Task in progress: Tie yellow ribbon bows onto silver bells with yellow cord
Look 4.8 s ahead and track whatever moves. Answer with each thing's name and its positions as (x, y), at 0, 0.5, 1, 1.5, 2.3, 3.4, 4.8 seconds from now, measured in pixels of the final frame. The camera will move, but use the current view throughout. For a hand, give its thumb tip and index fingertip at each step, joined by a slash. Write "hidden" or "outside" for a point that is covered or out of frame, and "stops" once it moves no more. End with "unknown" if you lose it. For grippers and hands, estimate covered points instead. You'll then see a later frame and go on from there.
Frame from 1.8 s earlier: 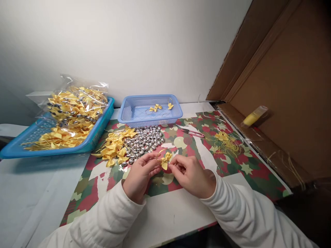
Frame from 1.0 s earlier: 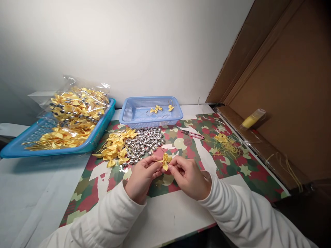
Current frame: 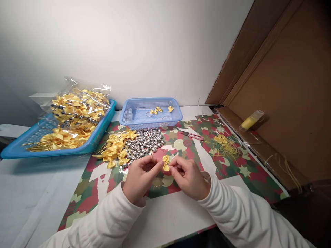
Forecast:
right hand: (171, 168)/(171, 173) (171, 168)/(171, 173) (171, 168)/(171, 173) (170, 167)/(171, 173) (170, 167)/(171, 173) (171, 166)/(168, 169) (169, 164)/(166, 164)

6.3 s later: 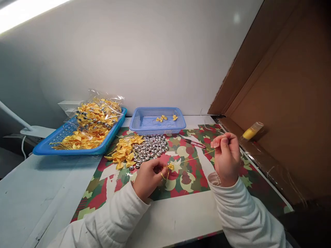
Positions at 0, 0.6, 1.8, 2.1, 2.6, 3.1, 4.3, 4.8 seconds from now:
needle with thin yellow thread: (212, 149) hidden hidden hidden (197, 148) hidden hidden (167, 160)
left hand: (168, 168)/(167, 171) (171, 166)/(168, 169) (170, 164)/(169, 166) (171, 165)/(169, 166) (164, 165)/(163, 167) (165, 166)/(174, 154) (165, 160)/(169, 166) (167, 163)/(172, 168)
right hand: (224, 137)/(223, 139) (172, 171)/(171, 169) (175, 164)/(172, 166) (174, 164)/(171, 166) (204, 146)/(202, 140) (201, 153)/(197, 154) (174, 165)/(167, 161) (171, 170)/(165, 160)

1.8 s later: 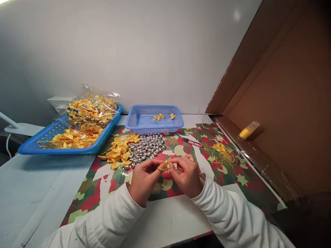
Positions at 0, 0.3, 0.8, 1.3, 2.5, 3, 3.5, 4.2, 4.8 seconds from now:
yellow ribbon bow with cord loop and silver bell: (167, 165) (166, 166) (161, 166) (165, 168) (162, 170) (163, 170) (163, 175) (158, 178) (162, 177)
needle with thin yellow thread: hidden hidden (195, 147) hidden hidden (163, 160) (162, 163) (162, 166) (166, 164)
left hand: (167, 164)/(166, 166) (168, 165)/(166, 166) (160, 165)/(160, 167) (161, 166)/(171, 154) (162, 159)/(166, 166) (164, 163)/(168, 168) (160, 163)/(164, 173) (161, 165)/(160, 181) (165, 163)/(168, 168)
right hand: (172, 164)/(169, 166) (171, 164)/(168, 166) (202, 145)/(200, 139) (199, 153)/(195, 154) (171, 165)/(163, 161) (168, 170)/(161, 160) (171, 166)/(163, 154) (165, 172)/(163, 161) (166, 165)/(166, 167)

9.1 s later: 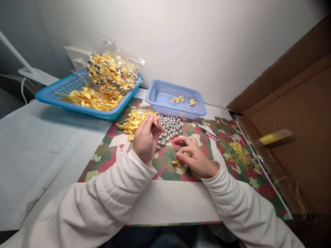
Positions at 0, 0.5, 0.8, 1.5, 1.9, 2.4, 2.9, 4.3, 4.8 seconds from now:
yellow ribbon bow with cord loop and silver bell: (176, 163) (177, 161) (177, 161) (178, 162) (179, 163) (180, 163) (184, 162) (187, 159) (188, 156)
needle with thin yellow thread: (157, 122) (149, 117) (153, 119) (168, 156) hidden hidden hidden hidden hidden
left hand: (152, 111)/(156, 126) (144, 109)/(150, 122) (148, 111)/(153, 124) (164, 141)/(162, 139) (176, 160)/(172, 160) (179, 159)/(174, 160) (177, 158)/(172, 161) (188, 159)/(184, 152) (187, 155)/(183, 152)
right hand: (177, 153)/(177, 162) (182, 151)/(175, 162) (180, 151)/(174, 157) (178, 163)/(177, 160) (180, 164)/(177, 159) (180, 160)/(180, 163) (178, 163)/(182, 166) (191, 157)/(184, 156) (190, 154)/(184, 153)

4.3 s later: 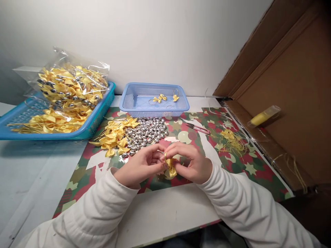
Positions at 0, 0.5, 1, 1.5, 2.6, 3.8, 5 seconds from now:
yellow ribbon bow with cord loop and silver bell: (170, 166) (170, 163) (167, 152) (158, 146) (158, 175) (168, 172) (164, 169)
needle with thin yellow thread: hidden hidden hidden (169, 155) (174, 148) hidden (163, 154)
left hand: (171, 165)/(169, 157) (172, 160)/(168, 157) (166, 152)/(160, 152) (157, 144)/(151, 145) (151, 135)/(151, 146) (177, 161)/(173, 173) (166, 158)/(161, 169)
right hand: (175, 162)/(166, 164) (174, 159)/(165, 160) (168, 158)/(173, 158) (174, 161)/(180, 163) (176, 149)/(178, 155) (171, 151)/(167, 155) (166, 155)/(161, 155)

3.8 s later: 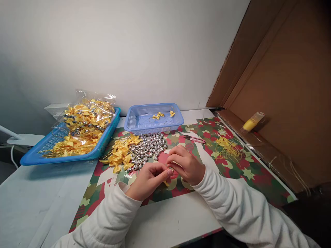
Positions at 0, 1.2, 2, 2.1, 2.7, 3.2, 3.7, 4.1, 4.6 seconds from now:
yellow ribbon bow with cord loop and silver bell: (167, 181) (164, 179) (168, 182) (168, 181) (168, 176) (169, 179) (172, 181) (172, 174) (171, 173)
needle with thin yellow thread: hidden (162, 165) (173, 161) (174, 160) (179, 155) (183, 153) (187, 149) (189, 147) (190, 144)
left hand: (174, 170)/(172, 182) (165, 169)/(162, 180) (168, 171)/(165, 180) (168, 172)/(166, 180) (170, 169)/(165, 170) (166, 171)/(167, 174) (167, 174)/(171, 176) (167, 174)/(167, 176) (167, 170)/(168, 173)
right hand: (169, 162)/(166, 166) (165, 167)/(160, 166) (174, 158)/(178, 165) (175, 157)/(179, 165) (177, 155)/(184, 158) (182, 152)/(187, 157) (189, 145)/(192, 150) unknown

